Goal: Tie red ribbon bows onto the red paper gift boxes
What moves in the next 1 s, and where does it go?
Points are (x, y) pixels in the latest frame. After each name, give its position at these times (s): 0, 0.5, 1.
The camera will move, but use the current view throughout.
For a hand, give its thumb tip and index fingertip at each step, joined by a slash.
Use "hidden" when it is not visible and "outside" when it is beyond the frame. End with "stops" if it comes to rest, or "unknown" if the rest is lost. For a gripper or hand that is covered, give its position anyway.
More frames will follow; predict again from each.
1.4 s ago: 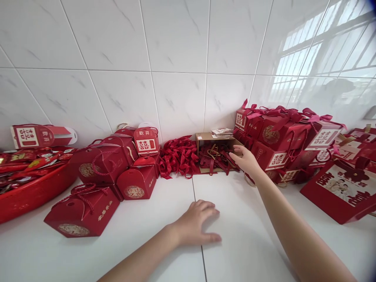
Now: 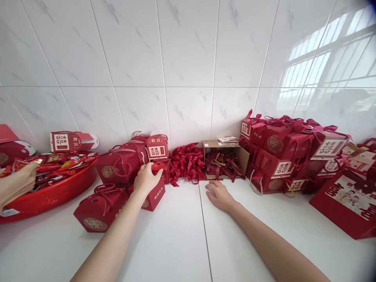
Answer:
red gift box with red cord handle: (161, 170) (161, 170) (169, 176)
red gift box with gold emblem: (150, 193) (154, 186) (150, 196)
left hand: (162, 168)/(154, 164) (169, 166)/(156, 166) (169, 175)/(159, 171)

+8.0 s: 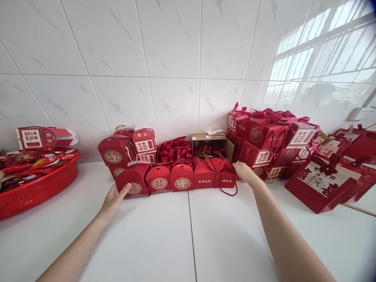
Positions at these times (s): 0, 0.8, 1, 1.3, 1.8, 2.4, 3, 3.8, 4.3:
red gift box with gold emblem: (133, 182) (131, 183) (131, 183) (133, 184) (125, 183) (117, 184) stops
left hand: (130, 182)/(130, 178) (104, 179)/(115, 183) (106, 178)/(119, 182) (113, 177)/(125, 178) (106, 178)/(116, 181) (95, 182)/(107, 184) (91, 184)/(106, 185) (100, 181)/(107, 184) unknown

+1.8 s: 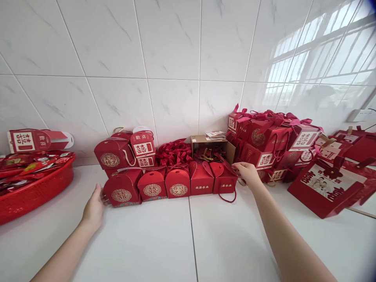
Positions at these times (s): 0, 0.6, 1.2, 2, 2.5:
red gift box with gold emblem: (123, 189) (114, 190) stops
left hand: (103, 183)/(113, 186) (91, 187)/(104, 189) (86, 189)/(102, 190) (96, 186)/(104, 189) unknown
right hand: (234, 165)/(231, 166) (230, 157)/(228, 160) (181, 148)/(183, 146) unknown

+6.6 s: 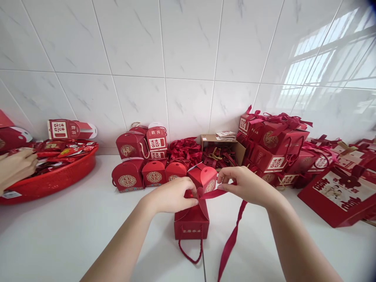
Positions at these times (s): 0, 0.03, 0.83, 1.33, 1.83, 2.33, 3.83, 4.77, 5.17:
red gift box with red cord handle: (192, 217) (192, 217) (192, 217) (193, 217) (191, 218) (195, 215) (219, 220) (220, 219) (215, 218)
red satin ribbon: (237, 219) (237, 219) (238, 217) (236, 215) (226, 211) (219, 198) (230, 221) (215, 196) (220, 204)
left hand: (198, 202)/(196, 201) (198, 201)/(196, 200) (198, 199)/(198, 202) (197, 198)/(196, 202) (197, 176)/(197, 179) (192, 203)/(192, 193) (203, 195)/(202, 194) (155, 178)/(149, 179) (206, 202)/(199, 195)
right hand: (220, 185)/(221, 188) (220, 185)/(220, 188) (218, 188)/(218, 191) (219, 192)/(219, 194) (200, 187)/(196, 187) (310, 159)/(304, 157) (203, 194)/(212, 201) (233, 194)/(234, 193) (225, 213)/(232, 204)

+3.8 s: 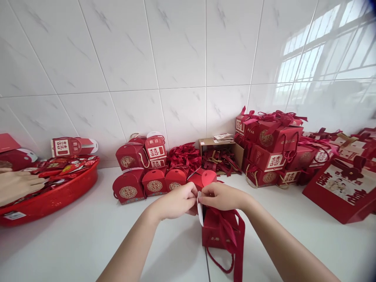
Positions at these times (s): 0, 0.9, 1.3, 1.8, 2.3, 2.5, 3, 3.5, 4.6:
red gift box with red cord handle: (219, 225) (220, 224) (216, 223) (205, 228) stops
red satin ribbon: (230, 226) (214, 200) (220, 209) (200, 203) (202, 206) (203, 202) (209, 200) (208, 198) (208, 204)
left hand: (202, 201)/(200, 199) (154, 187)/(149, 189) (205, 207)/(198, 201) (185, 204)/(176, 214) (189, 208)/(174, 216) (183, 198)/(169, 209) (183, 194)/(169, 206) (161, 190)/(158, 198) (171, 161)/(171, 155)
right hand: (202, 199)/(212, 206) (231, 198)/(233, 195) (225, 218)/(232, 207) (220, 203)/(219, 198) (235, 211)/(224, 210) (237, 212)/(232, 211) (235, 177)/(250, 187) (243, 154)/(238, 166) (240, 148)/(241, 147)

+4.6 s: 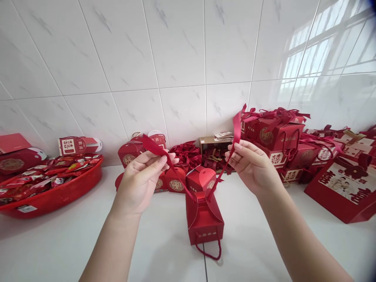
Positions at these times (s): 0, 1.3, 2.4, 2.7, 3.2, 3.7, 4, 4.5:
red satin ribbon: (201, 200) (192, 208) (190, 209) (189, 212) (189, 213) (187, 199) (192, 187) (197, 214)
left hand: (166, 158)/(166, 153) (157, 154)/(157, 153) (145, 153)/(144, 153) (179, 172)/(178, 173) (189, 181)/(187, 174) (177, 168)/(185, 163) (170, 184)/(169, 166) (151, 227)/(155, 221)
right hand: (235, 146)/(236, 145) (236, 148)/(237, 149) (241, 146)/(243, 147) (213, 164)/(213, 165) (197, 179)/(191, 182) (201, 183)/(185, 181) (221, 176)/(221, 182) (252, 205)/(251, 201)

